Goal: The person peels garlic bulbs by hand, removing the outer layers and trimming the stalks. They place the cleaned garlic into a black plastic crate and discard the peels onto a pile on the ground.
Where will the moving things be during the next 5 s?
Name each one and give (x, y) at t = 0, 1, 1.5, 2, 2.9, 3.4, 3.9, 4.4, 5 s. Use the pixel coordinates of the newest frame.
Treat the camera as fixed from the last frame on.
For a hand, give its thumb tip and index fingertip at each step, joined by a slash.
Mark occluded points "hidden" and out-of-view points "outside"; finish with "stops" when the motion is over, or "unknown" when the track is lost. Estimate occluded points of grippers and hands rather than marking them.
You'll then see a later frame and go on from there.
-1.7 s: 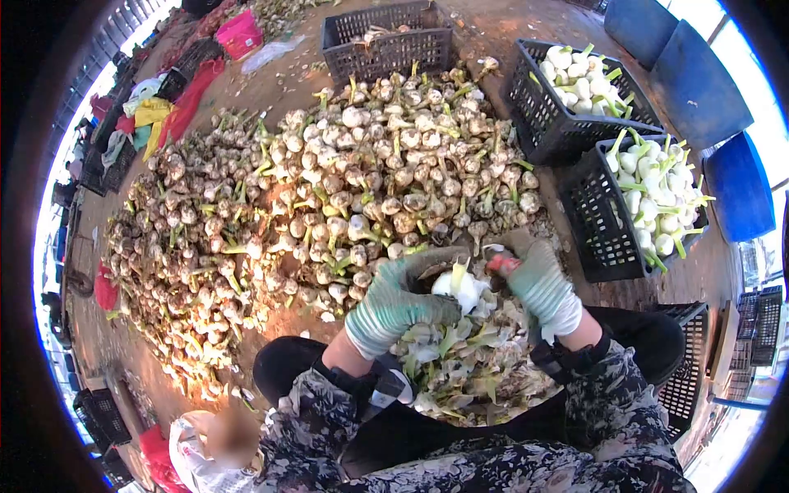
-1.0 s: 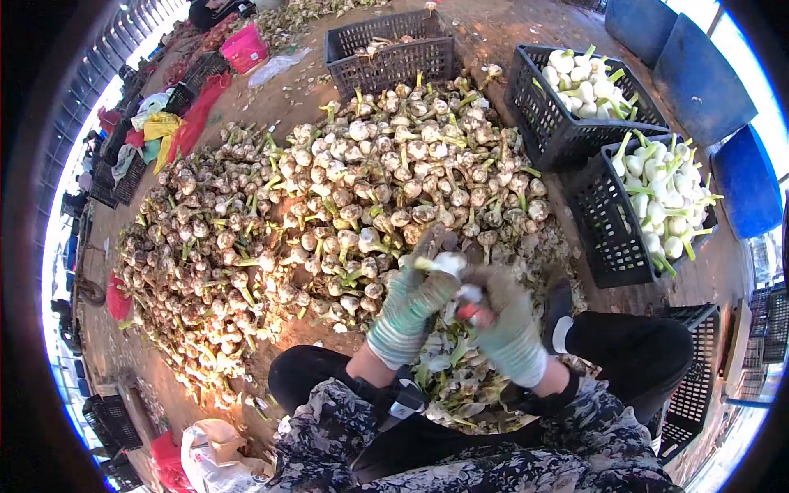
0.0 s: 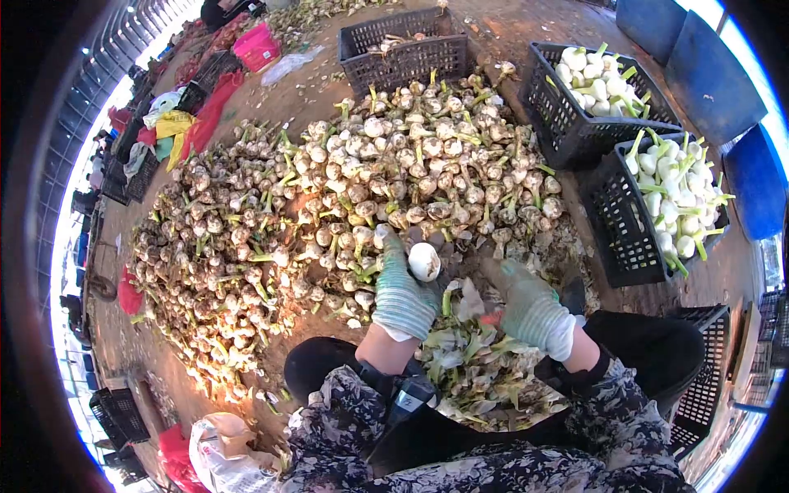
small red-handled knife: (489, 319) (524, 244) (475, 256) (442, 263) (473, 242) (443, 281) (497, 285) (530, 334) (546, 349)
garlic bulb with short stalk: (424, 261) (455, 273) hidden hidden hidden hidden hidden hidden hidden
garlic bulb with green stalk: hidden hidden hidden hidden (393, 260) (393, 285) (453, 284) (477, 320) (499, 347)
left hand: (386, 234)/(421, 231) (421, 245)/(449, 251) (411, 233)/(429, 234) (348, 235)/(355, 225) (378, 269)/(394, 238) (416, 314)/(360, 253) (469, 316)/(429, 256) (482, 326)/(471, 294) (512, 357)/(485, 318)
right hand: (483, 315)/(483, 271) (521, 242)/(519, 235) (670, 200)/(675, 185) (446, 261)/(453, 238) (442, 233)/(446, 180) (404, 267)/(416, 246) (487, 286)/(488, 259) (509, 339)/(509, 307) (533, 350)/(529, 331)

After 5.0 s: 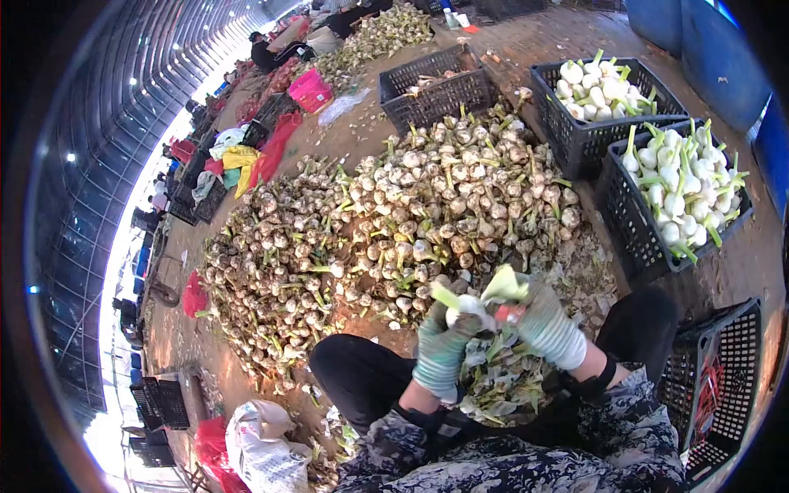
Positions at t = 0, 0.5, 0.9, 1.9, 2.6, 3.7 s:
small red-handled knife: (505, 313) (523, 297) (502, 336) (516, 314) (498, 391) (434, 344)
garlic bulb with green stalk: (469, 311) (465, 326) (470, 323) (441, 321) (434, 402) (391, 327)
left hand: (475, 317)/(462, 289) (476, 348)/(457, 295) (483, 344)/(462, 300) (408, 304)/(436, 277) (403, 407)/(395, 322) (392, 328)/(397, 286)
right hand: (492, 311)/(489, 296) (514, 304)/(516, 285) (495, 329)/(494, 308) (510, 303)/(507, 275) (480, 402)/(462, 379) (425, 339)/(432, 318)

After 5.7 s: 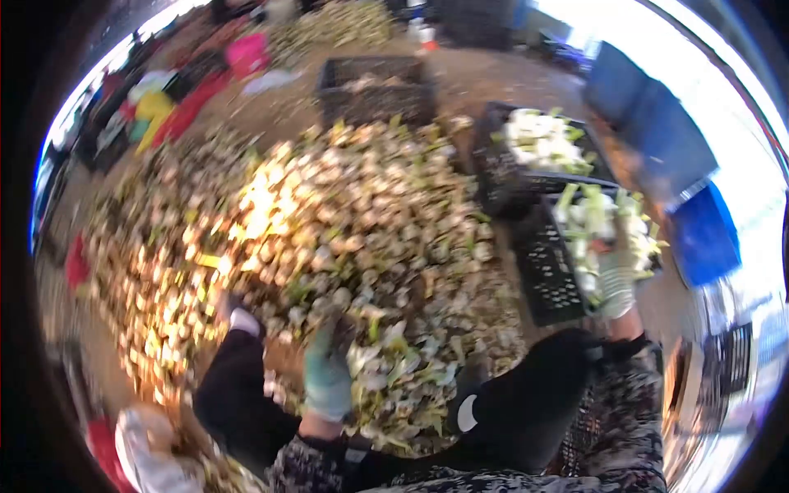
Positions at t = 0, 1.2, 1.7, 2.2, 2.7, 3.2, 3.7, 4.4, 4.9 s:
small red-handled knife: (598, 246) (358, 332) (395, 354) (392, 365) (390, 365) (397, 382) (408, 355) (421, 346) (385, 362)
garlic bulb with green stalk: hidden (337, 336) (355, 357) (343, 365) (350, 357) (346, 363) (362, 363) (369, 357) (328, 375)
left hand: (321, 333)/(335, 310) (308, 328)/(336, 319) (369, 375)/(325, 337) (359, 387)/(315, 343) (361, 368)/(334, 330) (358, 374)/(335, 338) (370, 385)/(358, 337) (372, 383)/(356, 334) (294, 348)/(313, 323)
right hand: (597, 235)/(613, 206) (350, 327)/(333, 317) (368, 349)/(371, 328) (372, 362)/(373, 337) (384, 361)/(374, 342) (378, 377)/(376, 362) (383, 350)/(380, 327) (399, 351)/(396, 323) (367, 361)/(359, 339)

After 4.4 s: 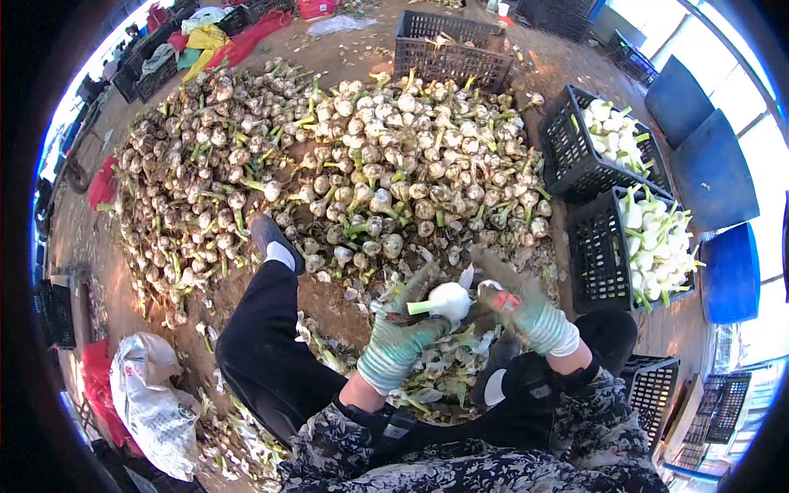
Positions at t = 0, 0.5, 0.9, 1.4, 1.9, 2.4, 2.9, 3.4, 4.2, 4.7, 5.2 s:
small red-handled knife: (502, 298) (463, 310) (449, 322) (450, 334) (476, 306) (445, 329) (447, 360) (446, 335) (486, 312) (557, 196) (411, 257)
garlic bulb with green stalk: (448, 302) (402, 314) (406, 320) (412, 322) (417, 320) (406, 320) (393, 309) (405, 324) hidden hidden hidden
left hand: (448, 330)/(435, 275) (372, 277)/(391, 255) (388, 287)/(395, 261) (400, 290)/(398, 266) (405, 301)/(400, 260) (391, 299)/(387, 266) (368, 290)/(385, 259) (374, 271)/(395, 257) (432, 263)/(450, 254) (397, 272)/(402, 270) (388, 272)/(398, 270)
right hand: (481, 300)/(477, 271) (444, 306)/(436, 282) (429, 320)/(425, 296) (431, 335)/(435, 312) (448, 327)/(448, 294) (435, 319)/(429, 300) (431, 342)/(447, 285) (437, 318)/(431, 274) (482, 312)/(471, 294) (557, 193)/(560, 170) (411, 257)/(419, 247)

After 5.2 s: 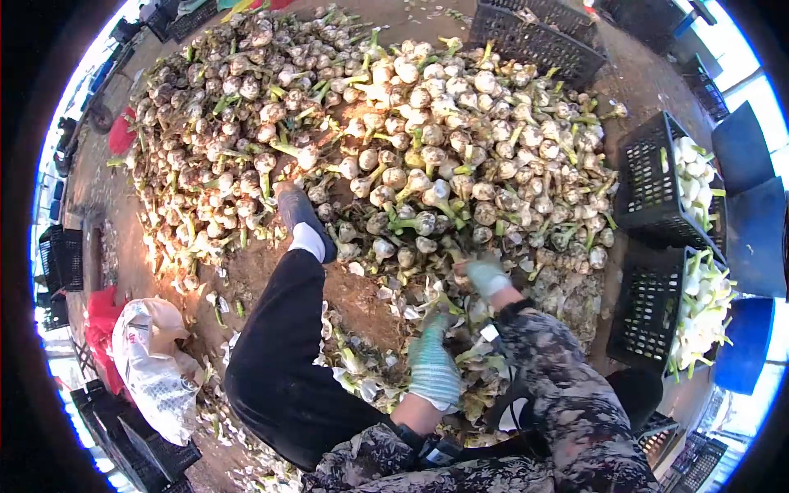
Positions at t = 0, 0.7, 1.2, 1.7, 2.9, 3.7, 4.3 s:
small red-handled knife: (460, 267) (564, 358) (565, 378) (573, 378) (574, 397) (578, 382) (576, 373)
large garlic bulb with thick green stalk: hidden (520, 361) (521, 378) (524, 368) (527, 400) stops
left hand: (445, 315)/(454, 308) (538, 396)/(503, 332) (535, 408)/(510, 356) (515, 379)/(507, 331) (533, 435)/(532, 381) (520, 437)/(530, 358) (514, 430)/(524, 354)
right hand: (461, 268)/(471, 257) (545, 357)/(547, 331) (552, 380)/(557, 344) (551, 385)/(560, 357) (582, 380)/(586, 360) (560, 385)/(552, 354) (561, 380)/(559, 361)

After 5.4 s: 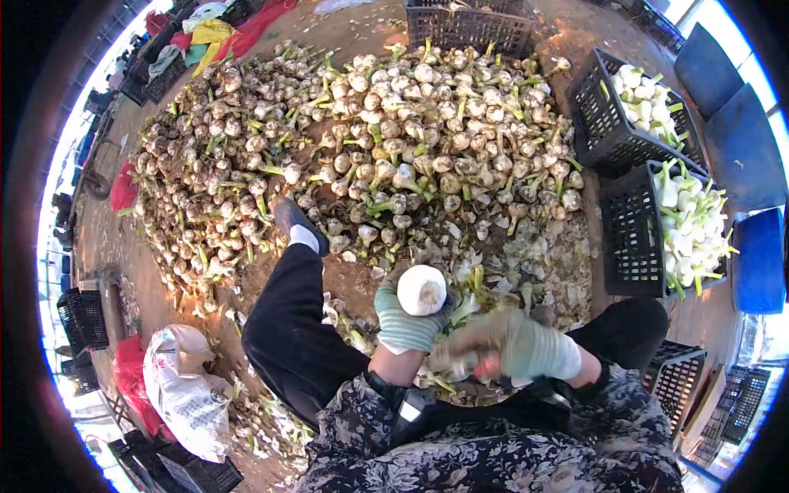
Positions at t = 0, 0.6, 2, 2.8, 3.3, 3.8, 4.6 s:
small red-handled knife: (481, 366) (571, 242) (528, 282) (535, 286) (548, 296) (544, 246) (527, 291)
large garlic bulb with thick green stalk: (422, 290) (552, 240) hidden hidden hidden hidden hidden
garlic bulb with green stalk: hidden hidden (501, 285) (505, 280) (499, 294) (504, 301) (489, 295)
left hand: (405, 266)/(428, 256) (458, 273)/(451, 260) (512, 303)/(486, 257) (494, 282)/(487, 253) (505, 302)/(504, 265) (497, 308)/(497, 266) (492, 322)/(479, 258)
right hand: (468, 345)/(452, 320) (575, 235)/(553, 213) (518, 282)/(524, 263) (527, 281)/(531, 255) (533, 307)/(525, 275) (537, 250)/(534, 241) (515, 290)/(509, 270)

